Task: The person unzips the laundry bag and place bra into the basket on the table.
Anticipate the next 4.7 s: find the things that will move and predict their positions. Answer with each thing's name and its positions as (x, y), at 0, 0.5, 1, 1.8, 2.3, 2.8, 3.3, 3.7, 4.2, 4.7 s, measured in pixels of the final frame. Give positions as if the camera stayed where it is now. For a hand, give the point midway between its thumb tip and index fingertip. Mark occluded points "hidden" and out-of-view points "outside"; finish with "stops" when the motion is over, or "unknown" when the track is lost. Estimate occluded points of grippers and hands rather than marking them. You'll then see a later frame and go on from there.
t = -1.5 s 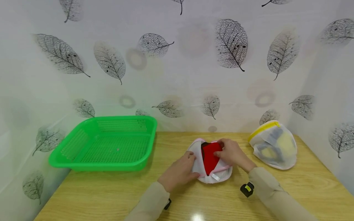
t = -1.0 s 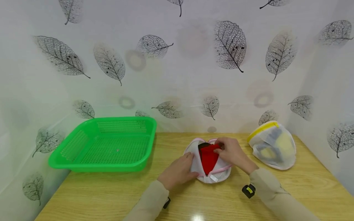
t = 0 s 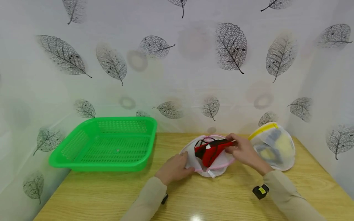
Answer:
red and black cloth masks: (212, 152) (212, 143) (216, 140) (211, 138) (212, 130) (212, 126) (201, 126) (193, 125) (177, 125) (160, 126)
white mesh laundry bag with pink trim: (207, 160) (210, 160) (213, 158) (206, 153) (203, 152) stops
left hand: (191, 163) (193, 162) (158, 154) (117, 169) stops
right hand: (225, 145) (227, 137) (232, 138) (225, 146) (226, 136) (225, 128) (216, 125) (207, 124) (192, 122) (175, 123)

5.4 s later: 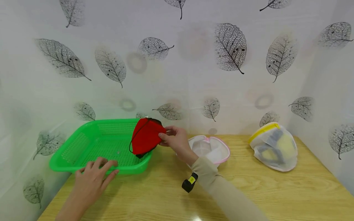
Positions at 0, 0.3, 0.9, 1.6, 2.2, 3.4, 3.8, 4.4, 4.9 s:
red and black cloth masks: (147, 136) (141, 143) (138, 149) (131, 151) (132, 151) (137, 148) stops
white mesh laundry bag with pink trim: (206, 152) (206, 152) (206, 152) (206, 152) (206, 152) (203, 151) (192, 151) (186, 145) (186, 145)
right hand: (160, 132) (153, 136) (145, 144) (136, 142) (138, 141) (201, 168) (197, 169) (225, 131) (269, 123)

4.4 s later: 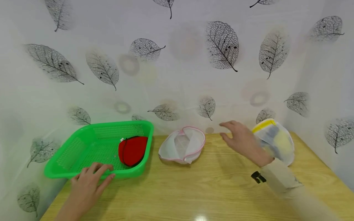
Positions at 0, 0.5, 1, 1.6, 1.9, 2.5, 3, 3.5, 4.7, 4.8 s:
white mesh laundry bag with yellow rim: (273, 142) (270, 145) (267, 152) (227, 162) (221, 168) (220, 171) (218, 172) (220, 171) stops
left hand: (114, 172) (114, 171) (114, 172) (116, 174) (138, 174) (181, 187) (212, 176) (221, 175) stops
right hand: (220, 130) (265, 121) (263, 137) (232, 148) (221, 152) (222, 162) (221, 161) (226, 155) (232, 160) (233, 160)

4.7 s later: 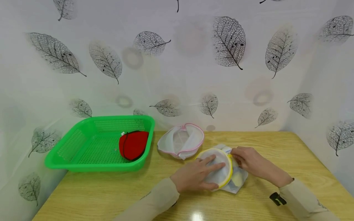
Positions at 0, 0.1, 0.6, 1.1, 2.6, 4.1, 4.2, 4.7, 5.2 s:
right hand: (233, 158) (234, 159) (238, 161) (237, 162) (237, 168) (236, 163) (236, 163) (239, 164) (241, 165)

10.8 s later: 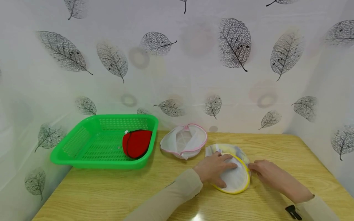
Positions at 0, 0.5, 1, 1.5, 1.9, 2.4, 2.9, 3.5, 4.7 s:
left hand: (232, 177) (232, 177) (232, 177) (232, 177) (232, 177) (239, 180) (232, 178) stops
right hand: (251, 173) (253, 175) (254, 178) (254, 179) (256, 179) (257, 172) (255, 165) (250, 165) (251, 165)

